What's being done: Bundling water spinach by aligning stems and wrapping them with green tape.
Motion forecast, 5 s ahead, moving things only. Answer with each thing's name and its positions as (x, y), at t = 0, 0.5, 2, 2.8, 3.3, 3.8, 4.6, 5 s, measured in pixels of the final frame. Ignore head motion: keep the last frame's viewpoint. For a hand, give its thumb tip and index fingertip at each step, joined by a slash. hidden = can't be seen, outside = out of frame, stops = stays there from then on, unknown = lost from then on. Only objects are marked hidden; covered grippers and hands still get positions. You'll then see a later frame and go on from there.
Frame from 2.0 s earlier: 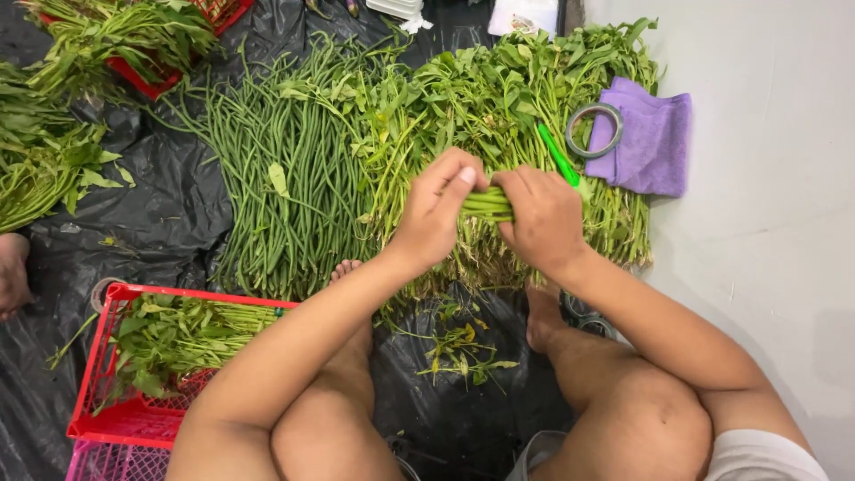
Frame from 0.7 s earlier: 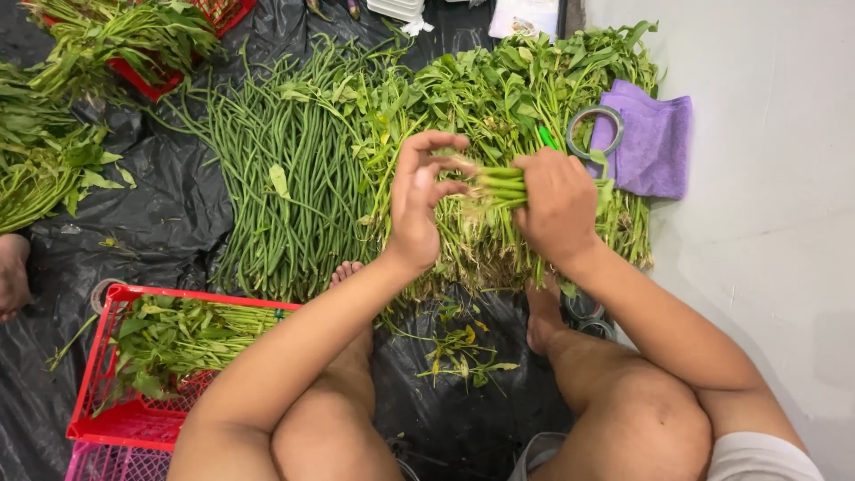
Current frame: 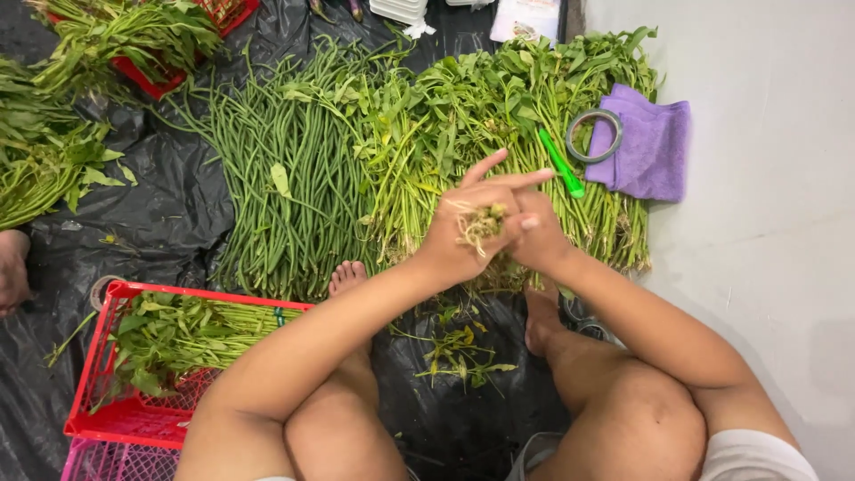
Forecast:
bunch of water spinach: (486, 224) (494, 254) (575, 208) (486, 96) (387, 87) (391, 95) (487, 109) (566, 104)
left hand: (538, 223)/(524, 233) (555, 280)/(513, 273) (494, 232)/(497, 167) (434, 168)/(438, 167) (405, 153)/(413, 168) (422, 151)/(428, 169) (469, 195)/(477, 209) (500, 227)/(499, 235)
right hand: (480, 212)/(475, 201) (472, 238)/(464, 209) (521, 199)/(530, 191) (456, 224)/(456, 215) (465, 232)/(465, 240) (479, 181)/(477, 180) (477, 169)/(447, 173) (532, 151)/(505, 128)

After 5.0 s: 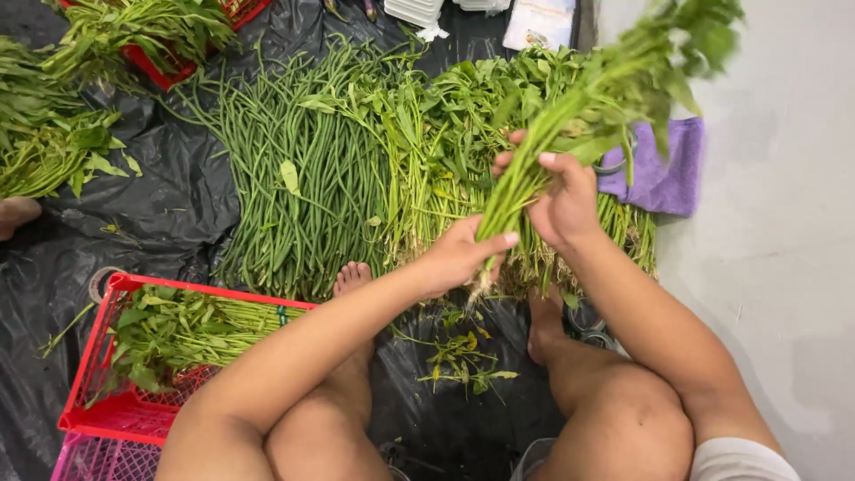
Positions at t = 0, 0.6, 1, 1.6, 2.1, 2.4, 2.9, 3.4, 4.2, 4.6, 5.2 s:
bunch of water spinach: (581, 114) (628, 134) (647, 129) (597, 107) (357, 92) (328, 116) (350, 107) (427, 81) (477, 139) (543, 146) (550, 173)
left hand: (510, 232)/(508, 240) (500, 216)/(507, 200) (501, 202)/(506, 196) (505, 234)/(513, 241) (389, 155)/(403, 167) (361, 167)/(368, 179) (373, 173)/(383, 184) (421, 170)/(432, 203) (485, 255)/(509, 260) (554, 287)/(515, 228) (546, 282)/(546, 252)
right hand: (546, 158)/(519, 135) (585, 132)/(578, 127) (591, 121)/(595, 138) (536, 131)/(535, 150) (423, 210)/(416, 192) (407, 217)/(418, 194) (460, 179)/(470, 149) (545, 161)/(550, 134) (611, 239)/(641, 206) (555, 247)/(589, 212) (551, 245)/(583, 217)

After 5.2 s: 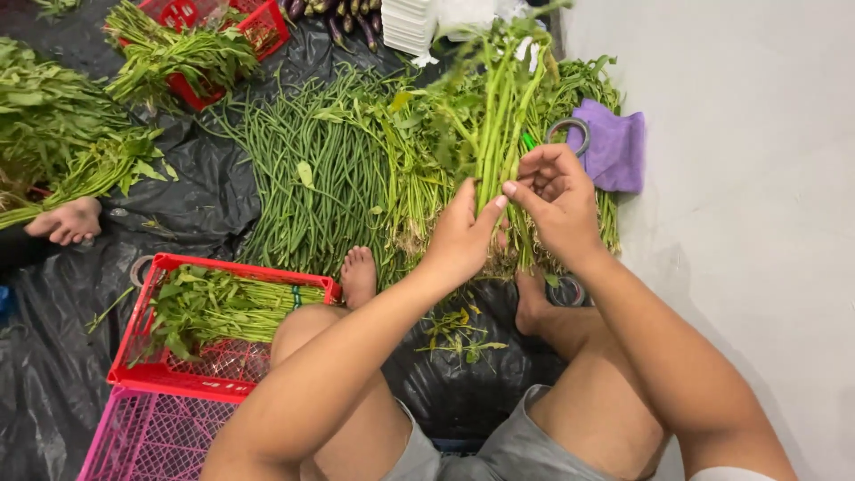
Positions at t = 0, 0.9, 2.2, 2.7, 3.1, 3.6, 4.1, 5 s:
bunch of water spinach: (497, 127) (515, 120) (470, 104) (517, 124) (513, 125) (573, 150) (651, 150) (659, 131)
left hand: (498, 199)/(501, 187) (510, 198)/(503, 190) (480, 173)/(476, 160) (503, 216)/(504, 191) (512, 216)/(511, 185) (514, 255)/(524, 228) (538, 251)/(539, 230) (518, 181)/(520, 185)
right hand: (506, 185)/(526, 161) (513, 171)/(527, 153) (499, 238)/(490, 211) (525, 173)/(512, 168) (514, 182)/(514, 173) (529, 168)/(532, 157) (621, 128)/(626, 141) (628, 104)/(636, 105)

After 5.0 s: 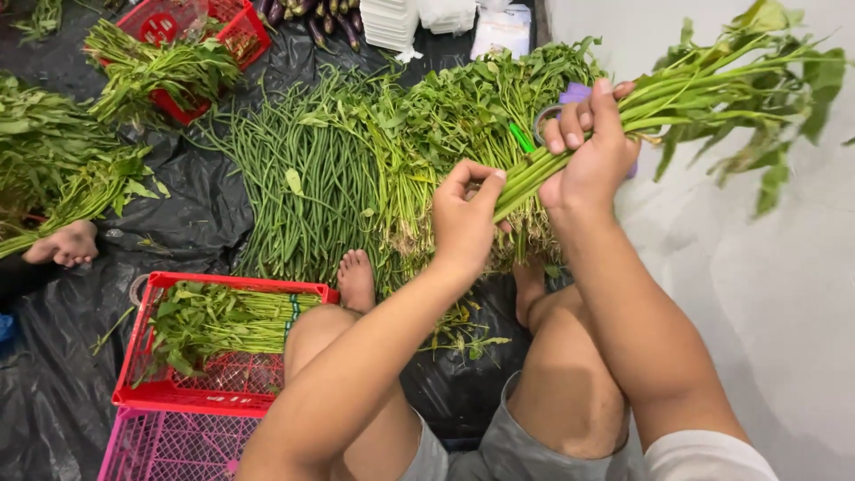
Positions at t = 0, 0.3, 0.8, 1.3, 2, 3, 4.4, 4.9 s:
bunch of water spinach: (641, 114) (635, 96) (597, 112) (524, 89) (531, 89) (513, 93) (510, 192) (518, 205)
left hand: (500, 176)/(503, 181) (521, 200)/(513, 175) (515, 214)/(509, 205) (477, 178)/(479, 176) (477, 183)/(476, 184) (451, 178)/(452, 162) (420, 160)/(468, 132) (512, 207)/(512, 173)
right hand: (607, 88)/(616, 88) (561, 95)/(575, 98) (562, 95)/(568, 89) (535, 107)/(524, 119) (548, 109)/(539, 121) (515, 163)/(532, 147) (494, 173)/(499, 177) (478, 194)/(482, 192)

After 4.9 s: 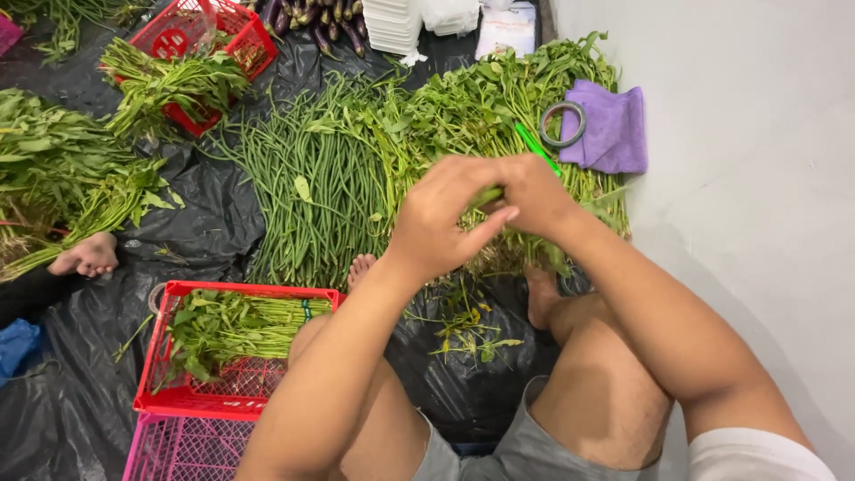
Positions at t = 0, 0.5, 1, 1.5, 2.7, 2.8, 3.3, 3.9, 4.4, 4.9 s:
bunch of water spinach: (521, 207) (524, 206) (554, 202) (525, 201) (499, 200) (504, 198) (500, 111) (449, 94) (433, 93) (494, 105)
left hand: (513, 210)/(511, 176) (486, 176)/(482, 176) (446, 203)/(450, 181) (433, 216)/(434, 216) (434, 228)/(427, 204) (437, 216)/(435, 206) (450, 196)/(458, 201) (448, 185)/(453, 191) (421, 173)/(425, 178) (459, 188)/(459, 187)
right hand: (481, 196)/(485, 194) (486, 188)/(492, 193) (477, 210)/(476, 193) (469, 199)/(468, 192) (459, 202)/(448, 187) (457, 209)/(448, 191) (458, 185)/(450, 176) (481, 181)/(476, 169) (495, 221)/(494, 196) (472, 223)/(467, 188)

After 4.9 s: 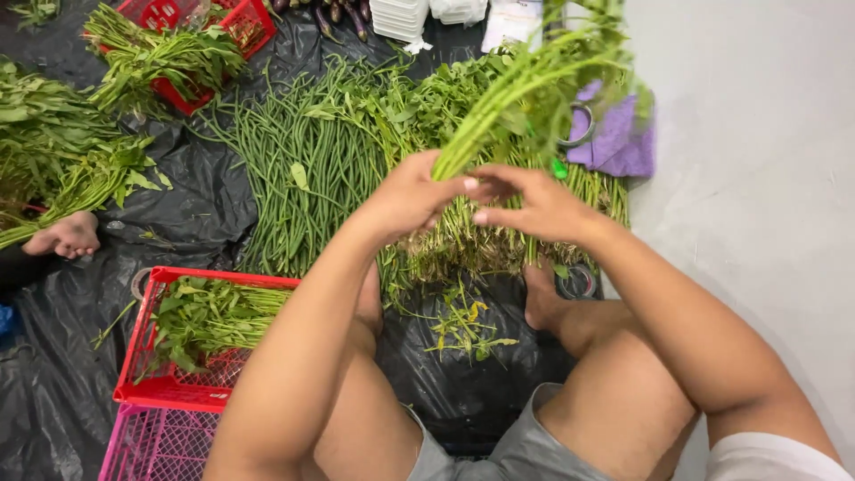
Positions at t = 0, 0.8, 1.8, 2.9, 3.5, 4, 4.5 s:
bunch of water spinach: (508, 94) (546, 86) (409, 73) (441, 152) (462, 115) (509, 127) (533, 114)
roll of green tape: (573, 124) hidden (549, 140) (492, 212) (476, 222) (481, 252) (501, 230)
left hand: (467, 179)/(467, 178) (468, 173)/(464, 179) (400, 138)/(408, 153) (471, 209)/(454, 211) (460, 203)/(457, 197) (475, 217)/(470, 222) (488, 211)/(478, 225)
right hand: (478, 216)/(474, 180) (518, 93)/(496, 102) (549, 153)/(557, 147) (546, 240)/(510, 246) (480, 272)/(469, 252) (447, 310)/(507, 193) (461, 283)/(527, 173)

